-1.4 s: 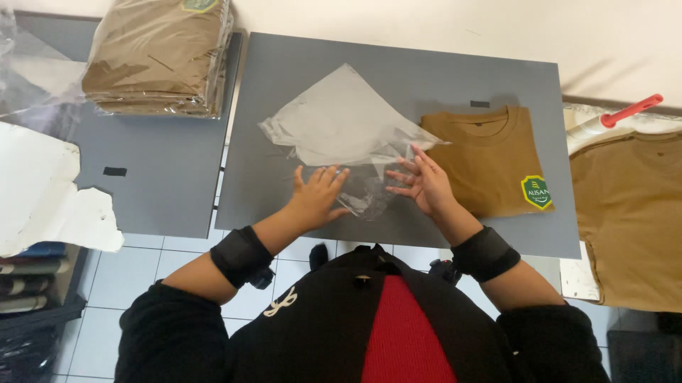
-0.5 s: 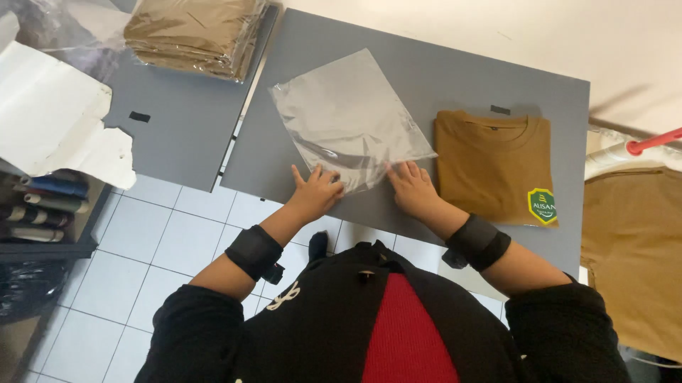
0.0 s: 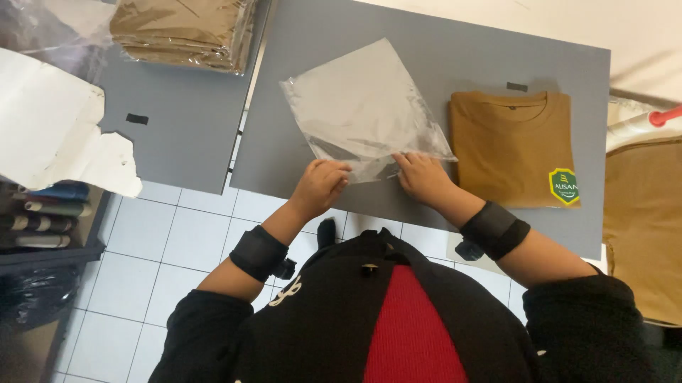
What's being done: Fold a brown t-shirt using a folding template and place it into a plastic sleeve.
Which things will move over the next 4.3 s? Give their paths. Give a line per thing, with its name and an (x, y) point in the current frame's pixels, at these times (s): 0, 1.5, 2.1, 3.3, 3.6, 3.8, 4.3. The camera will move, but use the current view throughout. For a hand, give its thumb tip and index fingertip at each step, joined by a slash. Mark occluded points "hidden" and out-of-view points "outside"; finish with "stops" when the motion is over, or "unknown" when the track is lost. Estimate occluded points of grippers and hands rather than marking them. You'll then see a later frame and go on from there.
clear plastic sleeve: (362, 112) (341, 111) (348, 106) stops
folded brown t-shirt: (511, 149) (539, 199) (581, 222) (561, 199) (572, 194) (558, 196) (543, 197)
left hand: (346, 181)/(347, 177) (394, 196)/(413, 183) (428, 243)/(474, 229) (485, 171)/(480, 171) (495, 155)/(478, 155) (486, 159)/(466, 156) (484, 169)/(467, 165)
right hand: (401, 178)/(394, 156) (534, 262)/(530, 244) (544, 270)/(544, 258) (574, 218)/(569, 220) (584, 210)/(587, 194) (575, 211)/(569, 197) (566, 218)/(566, 206)

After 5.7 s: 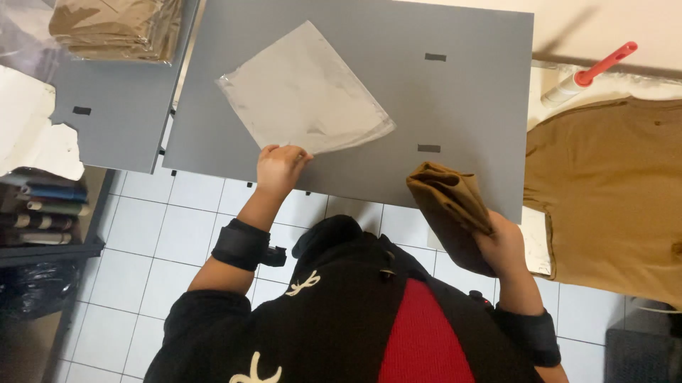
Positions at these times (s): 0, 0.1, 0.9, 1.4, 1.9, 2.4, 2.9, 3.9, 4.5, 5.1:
clear plastic sleeve: (304, 94) (299, 96) (273, 120) (253, 107) (249, 114) (271, 104) (289, 96) (280, 97) (287, 95) (298, 95)
folded brown t-shirt: (453, 213) (449, 215) (338, 185) (342, 182) (347, 189) (354, 145) (356, 139) (363, 131) (353, 135) (357, 140)
left hand: (308, 158)/(303, 160) (298, 148)/(292, 150) (288, 166)/(289, 155) (277, 151)/(283, 130) (296, 156)/(310, 134) (318, 167)/(336, 161) (319, 168)/(331, 152) (314, 163)/(316, 155) (317, 173)/(321, 161) (319, 175)/(324, 167)
right hand: (472, 225)/(473, 208) (471, 227)/(470, 208) (359, 201)/(358, 183) (363, 200)/(360, 182) (357, 196)/(362, 178) (353, 144)/(366, 137) (340, 165)/(337, 151) (327, 134)/(322, 115) (307, 149)/(292, 133) (350, 135)/(361, 104)

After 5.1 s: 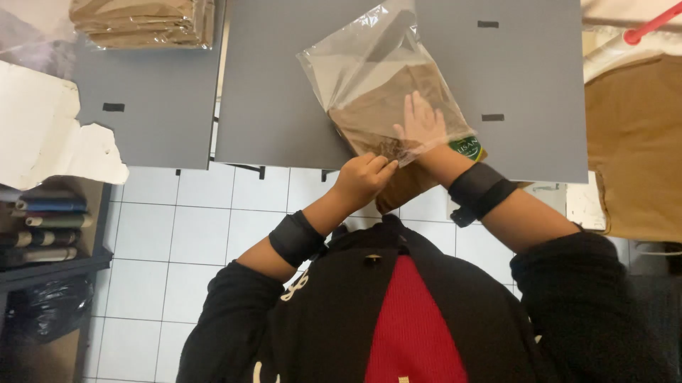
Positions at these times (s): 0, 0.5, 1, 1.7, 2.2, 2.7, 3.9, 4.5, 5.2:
clear plastic sleeve: (386, 87) (384, 83) (389, 91) (393, 91) (393, 92) (397, 92) (381, 120) (387, 183) (436, 119)
folded brown t-shirt: (403, 133) (398, 131) (399, 139) (403, 141) (408, 144) (410, 142) (390, 169) (395, 215) (439, 120)
left hand: (388, 172)/(394, 163) (371, 175)/(378, 158) (354, 172)/(361, 160) (361, 174)/(354, 178) (365, 175)/(359, 181) (364, 178)/(357, 180) (338, 149)/(318, 134) (329, 174)/(348, 180) (347, 90)/(361, 71)
right hand: (395, 128)/(407, 96) (405, 118)/(434, 90) (403, 138)/(434, 107) (357, 162)/(348, 138) (351, 139)/(351, 110) (401, 161)/(416, 126) (462, 162)/(452, 163) (485, 199)/(458, 199) (632, 104)/(557, 116)

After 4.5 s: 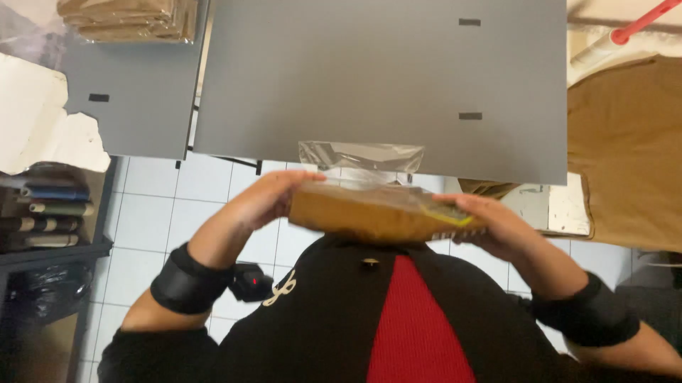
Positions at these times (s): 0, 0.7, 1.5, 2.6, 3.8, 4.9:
clear plastic sleeve: (368, 179) (408, 113) (397, 58) (390, 133) (331, 97) (349, 116)
folded brown t-shirt: (375, 211) (412, 115) (396, 83) (391, 119) (348, 91) (362, 114)
left hand: (301, 168)/(323, 175) (285, 81)/(316, 63) outside (323, 235)/(330, 229) (337, 168)/(336, 154) (302, 168)/(304, 163)
right hand: (462, 196)/(437, 196) (591, 97)/(524, 110) (528, 6)/outside (463, 210)/(451, 198) (413, 118)/(416, 117) (424, 152)/(432, 136)

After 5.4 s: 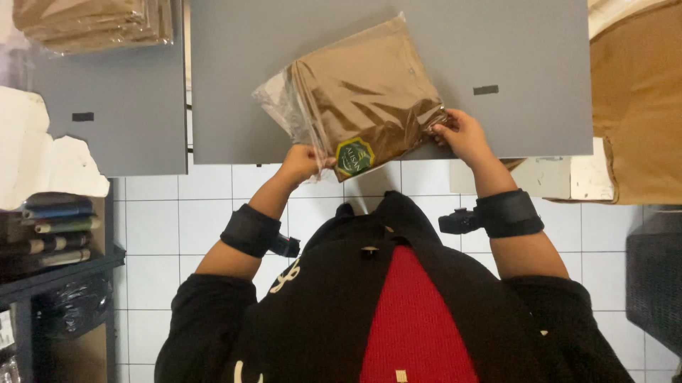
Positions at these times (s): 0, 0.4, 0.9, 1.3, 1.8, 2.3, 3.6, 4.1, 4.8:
clear plastic sleeve: (352, 101) (350, 98) (354, 99) (355, 98) (353, 107) (373, 109) (380, 110) (390, 103) (365, 105)
folded brown t-shirt: (365, 98) (362, 96) (366, 98) (367, 96) (367, 104) (385, 106) (384, 123) (391, 126) (366, 124)
left hand: (333, 165)/(328, 167) (319, 150)/(319, 150) (324, 157)/(315, 151) (326, 156)/(317, 148) (289, 130)/(311, 137) (339, 161)/(338, 146) (305, 141)/(294, 86) (285, 110)/(288, 101) (312, 39)/(313, 43)
right hand: (435, 130)/(437, 116) (439, 131)/(440, 123) (417, 141)/(440, 115) (423, 146)/(447, 112) (437, 143)/(453, 123) (412, 162)/(433, 129) (458, 88)/(447, 79) (505, 86)/(497, 66) (424, 44)/(415, 37)

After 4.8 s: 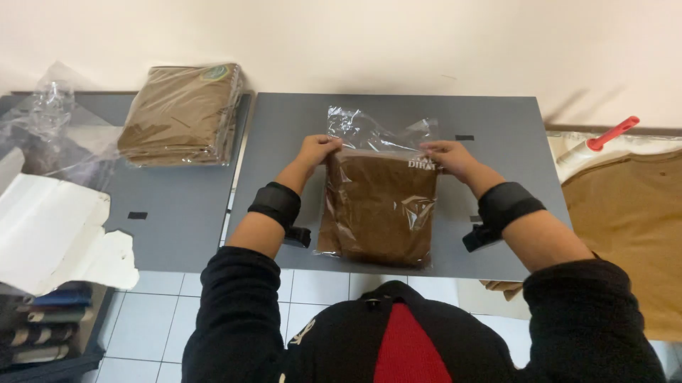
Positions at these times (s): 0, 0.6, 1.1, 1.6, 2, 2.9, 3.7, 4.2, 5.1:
clear plastic sleeve: (378, 194) (372, 206) (378, 203) (387, 199) (390, 203) (387, 131) (380, 204) (375, 202) (359, 198)
folded brown t-shirt: (378, 209) (371, 216) (378, 205) (387, 201) (389, 205) (387, 131) (380, 204) (375, 202) (360, 199)
left hand: (341, 142)/(341, 144) (331, 153)/(327, 149) (320, 157)/(329, 159) (344, 166)/(335, 168) (351, 166)/(346, 156) (328, 156)/(326, 151) (332, 257)/(326, 246) (342, 245)/(339, 243) (323, 217)/(319, 209)
right hand: (428, 152)/(420, 147) (428, 157)/(429, 153) (442, 173)/(434, 173) (438, 183)/(435, 175) (442, 184)/(437, 179) (471, 162)/(464, 153) (443, 256)/(447, 236) (422, 268)/(417, 262) (406, 178)/(400, 178)

